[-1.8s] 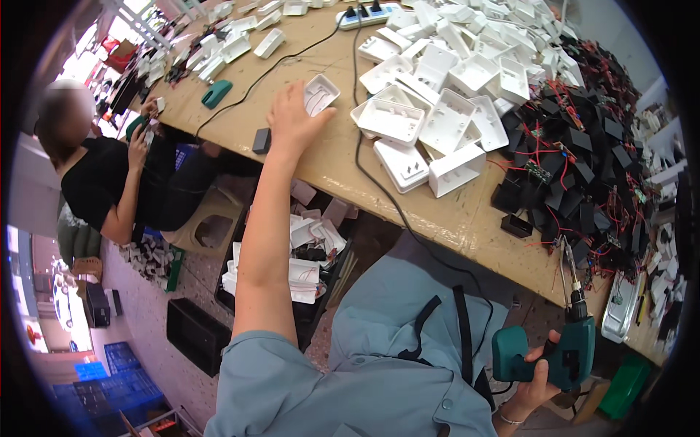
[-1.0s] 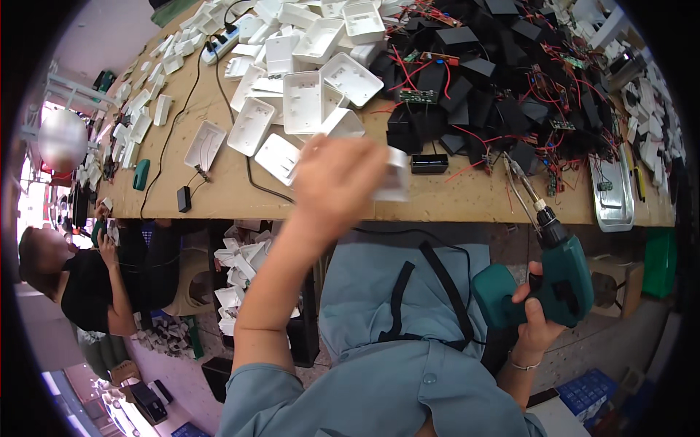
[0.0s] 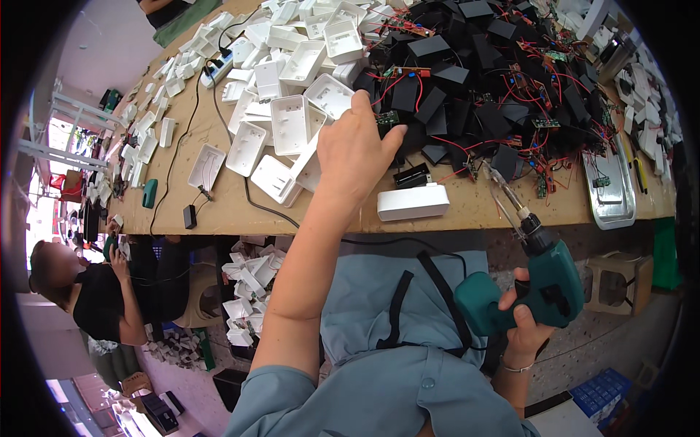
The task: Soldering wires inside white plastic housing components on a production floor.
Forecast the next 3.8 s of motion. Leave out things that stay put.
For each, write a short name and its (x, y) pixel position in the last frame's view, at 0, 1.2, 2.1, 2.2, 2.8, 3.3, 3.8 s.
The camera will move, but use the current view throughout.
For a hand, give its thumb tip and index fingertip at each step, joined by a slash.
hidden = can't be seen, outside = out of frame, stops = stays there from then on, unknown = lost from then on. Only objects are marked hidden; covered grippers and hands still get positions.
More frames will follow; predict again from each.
green soldering gun: (544, 281) (497, 208) (504, 209) (499, 210) (508, 229) (503, 231) (499, 219)
black battery with wired circuit board: (411, 176) (344, 185) hidden hidden (341, 243) hidden hidden
left hand: (396, 134)/(359, 111) (320, 153)/(326, 136) (390, 171)/(395, 162) (396, 187)/(400, 175) (428, 219)/(430, 210) (428, 221)/(431, 216) (418, 212)/(417, 210)
right hand: (518, 305)/(539, 260) (486, 229)/(479, 172) (503, 227)/(479, 198) (486, 228)/(476, 185) (490, 251)/(494, 192) (483, 258)/(487, 193) (484, 239)/(490, 186)

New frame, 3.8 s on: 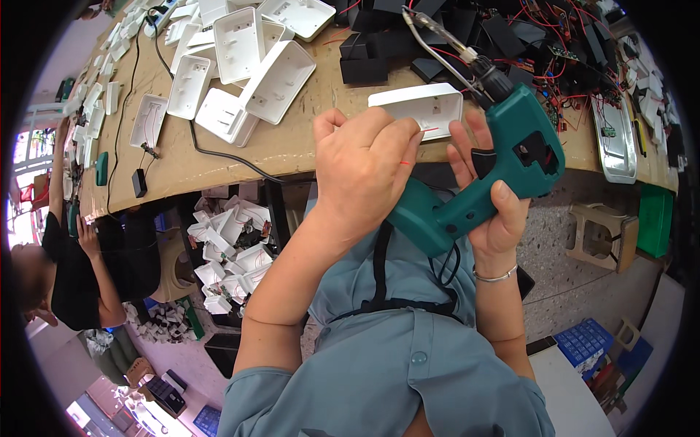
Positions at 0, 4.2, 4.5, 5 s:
green soldering gun: (514, 153) (536, 251) (552, 247) (547, 218)
white plastic housing: (417, 110) (427, 110) stops
left hand: (410, 139)/(409, 137) (419, 123)/(417, 118) (417, 129)/(413, 126) (431, 136)/(424, 121)
right hand: (501, 177)/(498, 113) (495, 273)/(522, 222) (515, 269)/(540, 215) (526, 258)/(525, 189)

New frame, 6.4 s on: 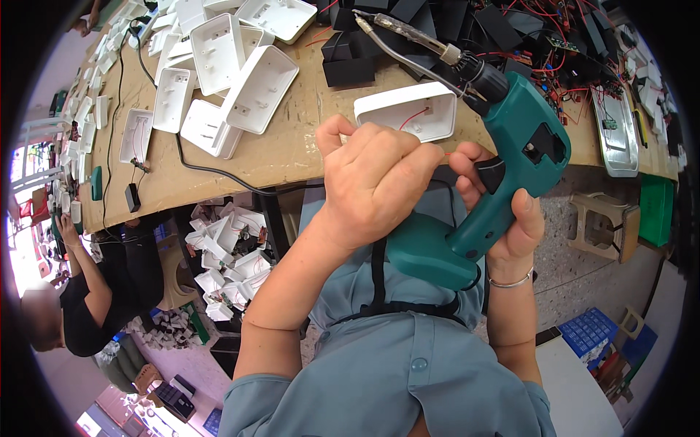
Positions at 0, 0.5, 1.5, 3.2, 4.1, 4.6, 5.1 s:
green soldering gun: (520, 147) (563, 238) (531, 254) (525, 234) stops
white plastic housing: (406, 114) (414, 111) (420, 111) stops
left hand: (418, 164)/(430, 153) (405, 120)/(404, 120) (405, 120)/(408, 117) (406, 117)/(409, 114) stops
right hand: (523, 190)/(482, 126) (541, 282)/(543, 211) (494, 276)/(509, 235) (490, 255)/(512, 213) (488, 261)/(514, 215) (489, 263)/(503, 228) (487, 263)/(500, 232)

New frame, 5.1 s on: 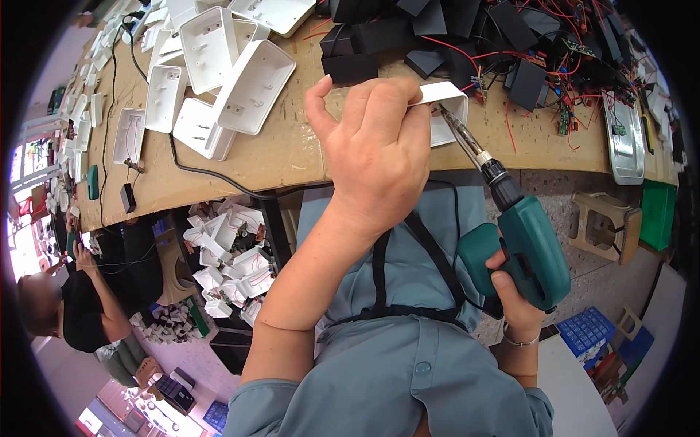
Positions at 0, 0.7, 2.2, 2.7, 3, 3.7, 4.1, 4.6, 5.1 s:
green soldering gun: (529, 248) (549, 261) (568, 253) (565, 255) (569, 256) (573, 253) (575, 253) (583, 259) (601, 239)
white plastic housing: (429, 113) (422, 112) (134, 135) stops
white plastic housing: (202, 129) (202, 129) (202, 129) (136, 152) (365, 139) (394, 96) (399, 99) (406, 103) (414, 108)
left hand: (415, 114)/(418, 111) (413, 124)/(411, 114) (191, 134)/(188, 100) (151, 188)/(153, 143) (379, 150)/(362, 123) (398, 95)/(381, 64) (433, 101)/(442, 85) (462, 107)/(461, 107) unknown
right hand: (491, 271)/(505, 239) (507, 288)/(534, 234) (533, 276)/(562, 223) (531, 277)/(560, 225) (537, 277)/(568, 221) (541, 275)/(566, 220) (547, 274)/(566, 223) (555, 279)/(574, 231) (579, 268)/(593, 214)

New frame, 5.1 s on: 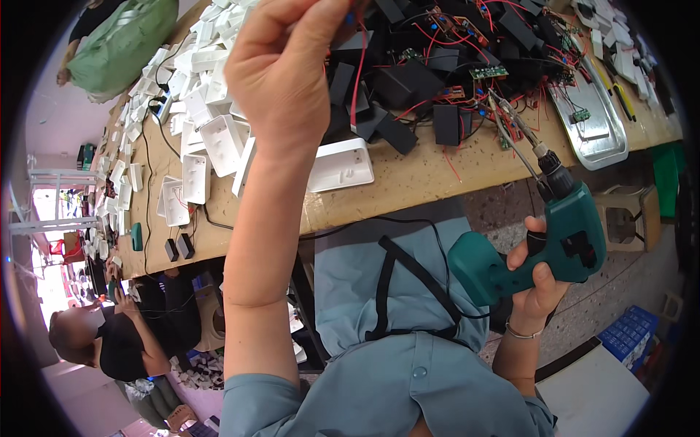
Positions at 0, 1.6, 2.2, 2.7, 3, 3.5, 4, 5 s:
green soldering gun: (565, 232) (446, 172) (457, 177) (518, 282) (502, 274) (496, 264) (523, 284) (508, 244)
white plastic housing: (337, 166) (337, 166) (337, 166) (358, 175) (365, 172) (370, 169) (365, 173) (365, 173)
circuit board with red wires: (350, 22) (365, 196) (366, 186) (370, 172) (376, 169) (376, 167) (373, 190) (385, 240)
left hand: (315, 4)/outside (358, 206)/(358, 198) (363, 191)/(362, 188) (364, 180)/(361, 183) (367, 174)/(364, 170) (370, 173)/(365, 169) (366, 194)/(361, 190) (398, 265)/(395, 259)
right hand: (542, 265)/(555, 210) (438, 208)/(430, 147) (448, 219)/(441, 153) (485, 312)/(508, 255) (468, 306)/(487, 257) (462, 297)/(476, 253) (463, 314)/(487, 263) (444, 272)/(471, 222)

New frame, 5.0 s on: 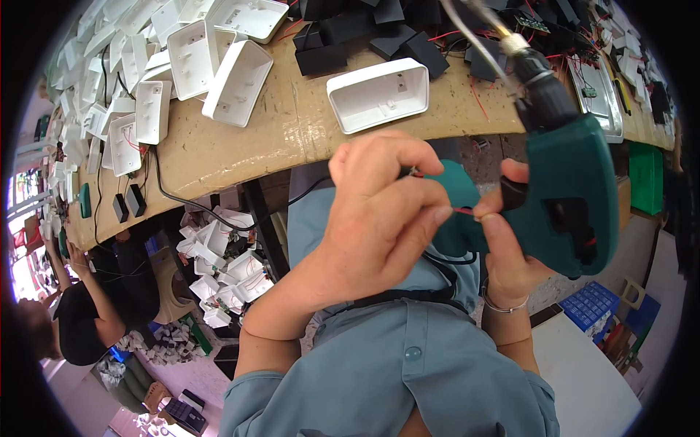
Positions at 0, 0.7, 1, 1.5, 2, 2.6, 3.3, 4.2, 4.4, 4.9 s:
green soldering gun: (563, 191) (528, 239) (521, 227) (516, 210) (517, 206) (515, 203) (515, 202) (547, 210) (537, 186) (520, 154)
white plastic housing: (378, 95) (392, 88) (392, 89) (393, 89) (393, 89) (393, 89) hidden (391, 91) (390, 91) (378, 97)
circuit board with red wires: (416, 175) (396, 95) (397, 92) (397, 92) hidden hidden hidden (396, 93) (397, 93) (375, 148)
left hand: (430, 208)/(430, 199) (385, 104)/(379, 104) (384, 105)/(380, 102) (386, 102)/(385, 92) stops
right hand: (484, 219)/(524, 162) (489, 261)/(502, 221) (483, 253)/(497, 208) (479, 240)/(489, 207) (480, 236)/(502, 192) (480, 234)/(493, 203) (480, 234)/(496, 196) (511, 246)/(530, 184) (515, 226)/(513, 159) (509, 190)/(493, 128)

